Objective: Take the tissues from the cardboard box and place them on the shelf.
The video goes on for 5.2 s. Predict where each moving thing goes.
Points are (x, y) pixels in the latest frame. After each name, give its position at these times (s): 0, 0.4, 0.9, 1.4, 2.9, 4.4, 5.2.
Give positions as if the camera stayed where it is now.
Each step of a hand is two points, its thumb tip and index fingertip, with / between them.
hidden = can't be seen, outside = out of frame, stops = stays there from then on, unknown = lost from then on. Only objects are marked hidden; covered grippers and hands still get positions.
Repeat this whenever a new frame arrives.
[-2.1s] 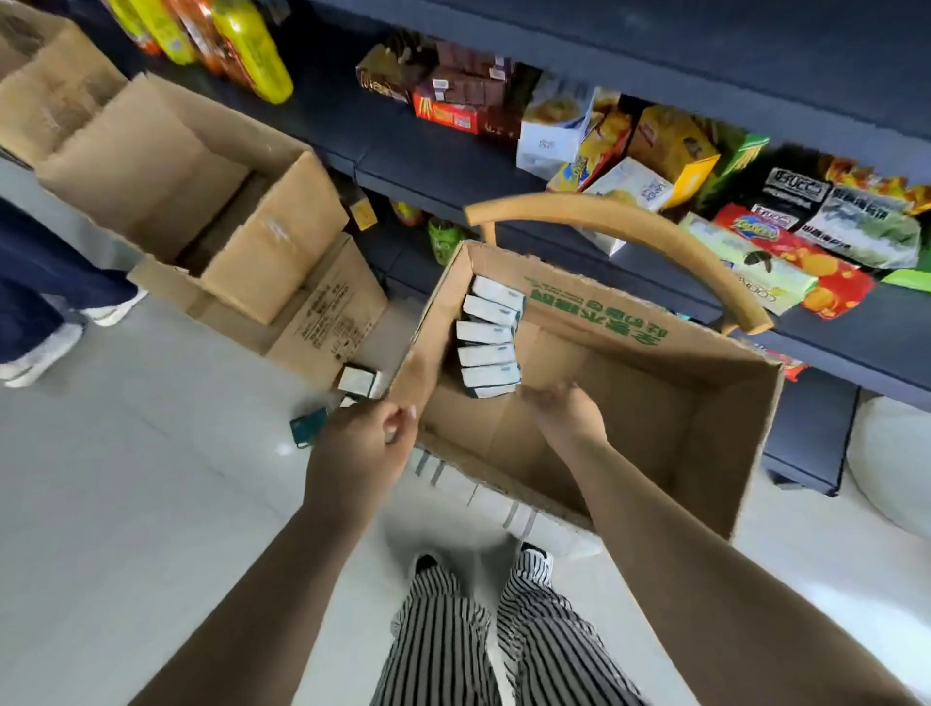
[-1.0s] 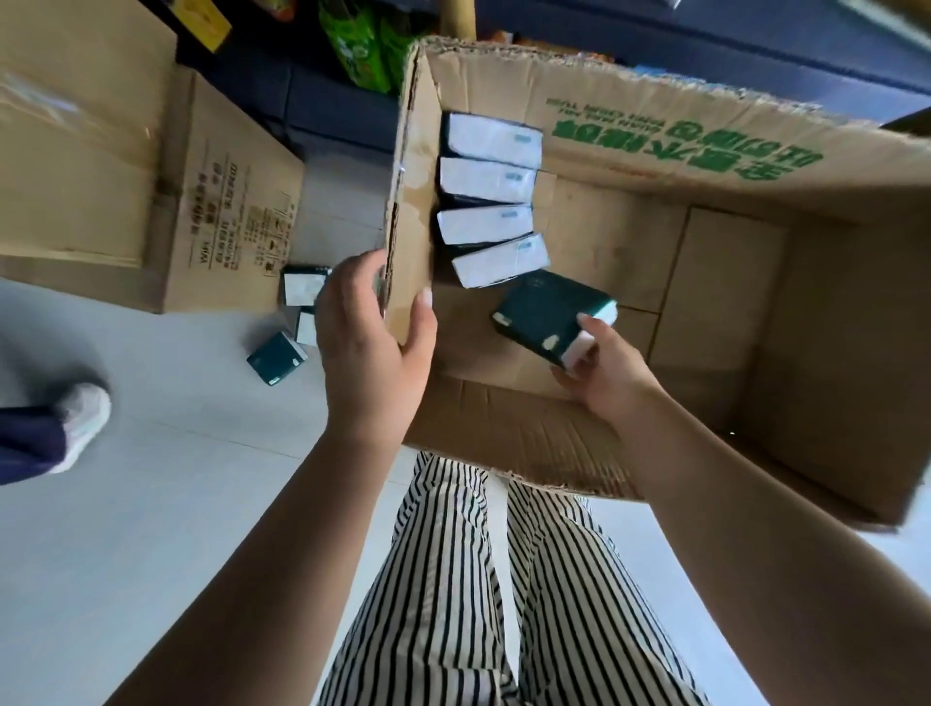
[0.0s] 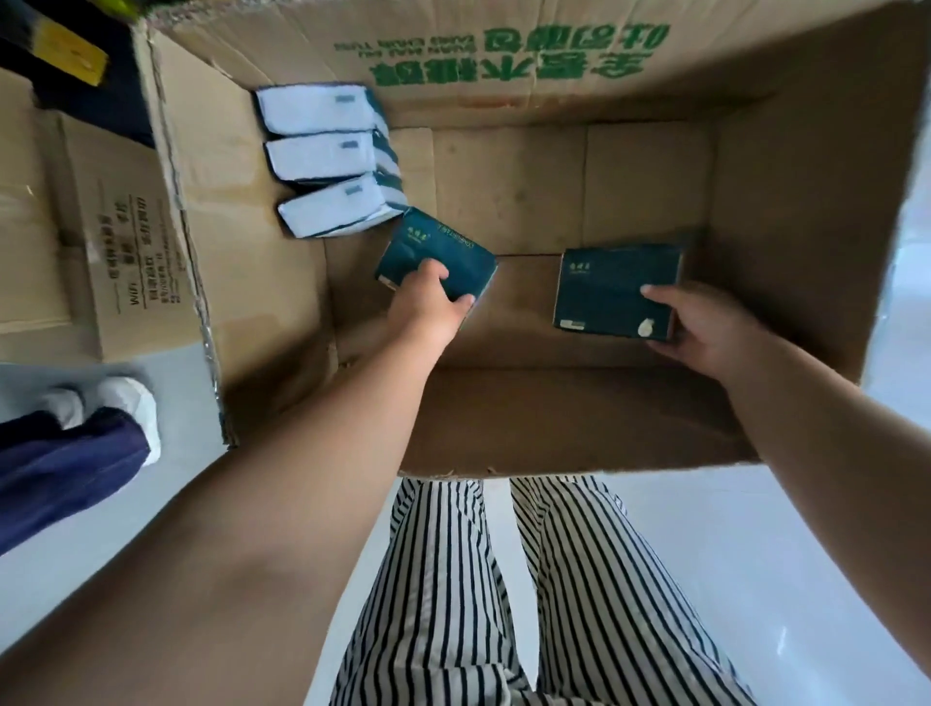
green tissue pack: (617, 291) (623, 297) (628, 284) outside hidden hidden hidden
green tissue pack: (436, 258) (442, 268) (479, 277) (519, 248) hidden hidden hidden
left hand: (470, 287)/(441, 267) (414, 252)/(377, 242) (479, 271)/(458, 265) (472, 195)/(356, 131) unknown
right hand: (634, 284)/(645, 279) (637, 283)/(655, 274) (655, 272)/(671, 254) outside unknown

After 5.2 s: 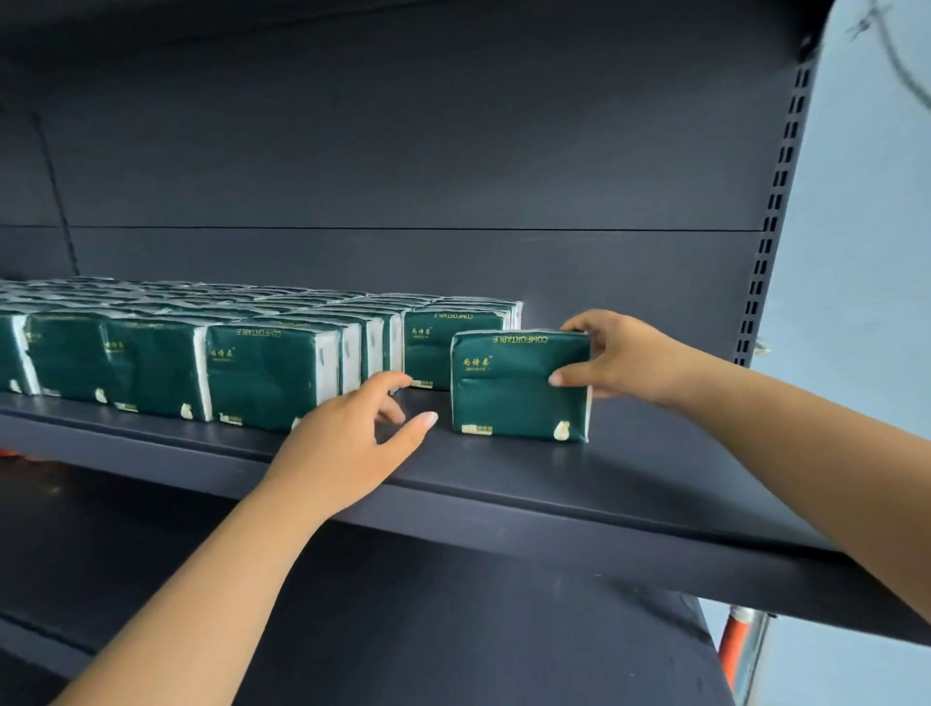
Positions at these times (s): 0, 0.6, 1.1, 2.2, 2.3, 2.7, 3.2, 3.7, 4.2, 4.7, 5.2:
green tissue pack: (521, 384) (440, 357) stops
left hand: (433, 407)/(416, 376) (413, 403)/(407, 421) (379, 428)/(376, 447) unknown
right hand: (545, 381)/(545, 347) (472, 351)/(498, 360) (486, 397)/(512, 396) outside outside outside outside outside outside outside outside

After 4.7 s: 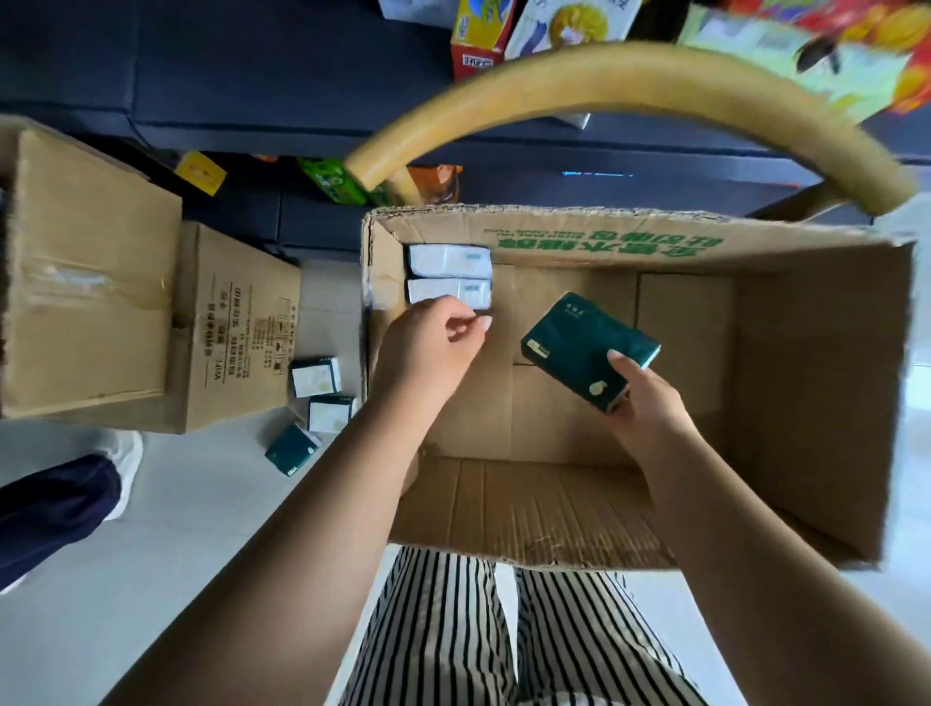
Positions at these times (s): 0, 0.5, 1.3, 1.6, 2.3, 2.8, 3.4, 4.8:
green tissue pack: (589, 349) (636, 360) (657, 382) (647, 401) (829, 450) hidden hidden hidden
green tissue pack: (449, 293) (478, 318) (540, 391) (541, 398) (592, 404) hidden hidden hidden
left hand: (482, 311)/(472, 313) (480, 313)/(462, 299) (522, 360)/(494, 356) (534, 384)/(496, 371) (605, 388)/(557, 359) unknown
right hand: (606, 356)/(608, 356) (651, 364)/(652, 369) (672, 376)/(674, 367) (662, 395)/(661, 379) (890, 465)/(865, 432) unknown

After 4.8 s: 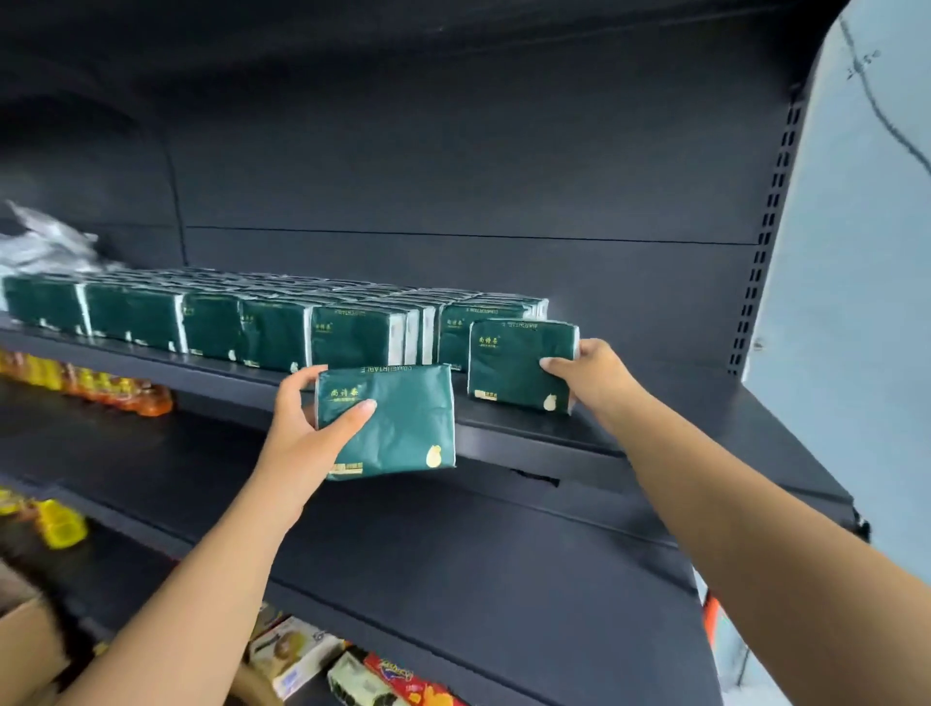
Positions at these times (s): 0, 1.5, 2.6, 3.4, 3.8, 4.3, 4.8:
green tissue pack: (522, 365) (480, 323) hidden hidden hidden hidden hidden
green tissue pack: (386, 421) (412, 372) (456, 349) (428, 354) stops
left hand: (368, 396)/(327, 358) (396, 354)/(363, 315) (417, 391)/(416, 392) (199, 643)/(213, 640) outside outside outside
right hand: (536, 358)/(543, 364) (441, 357)/(433, 352) (474, 339)/(509, 339) (370, 647)/(426, 601) outside outside outside

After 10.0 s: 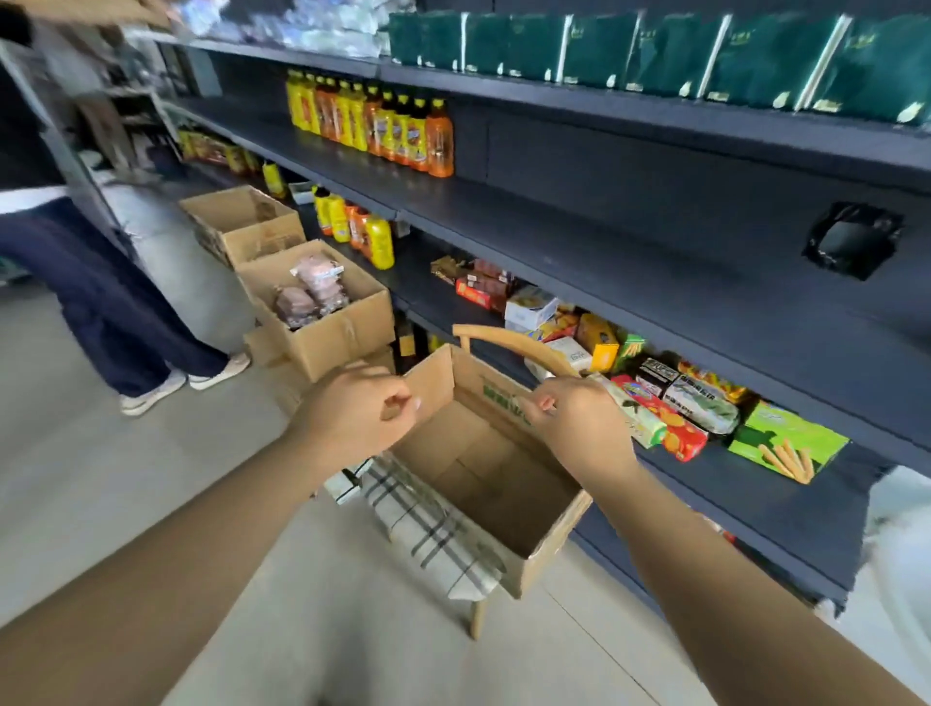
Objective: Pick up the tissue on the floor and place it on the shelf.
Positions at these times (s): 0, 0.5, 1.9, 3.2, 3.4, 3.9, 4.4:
green tissue pack: hidden (299, 479) (299, 479) (294, 492) (296, 495) (292, 490) (252, 476)
green tissue pack with white back: hidden (336, 483) (336, 483) (356, 504) (361, 504) (351, 500) (310, 505)
left hand: (418, 399)/(391, 421) (154, 417)/(159, 438) (269, 488)/(267, 493) (283, 509)/(282, 506) (285, 495)/(272, 504) (291, 494)/(288, 492) (252, 485)/(255, 478)
right hand: (518, 391)/(535, 414) (275, 414)/(296, 425) (321, 485)/(326, 493) (359, 497)/(367, 497) (361, 500)/(373, 501) (354, 498)/(356, 496) (319, 501)/(320, 500)

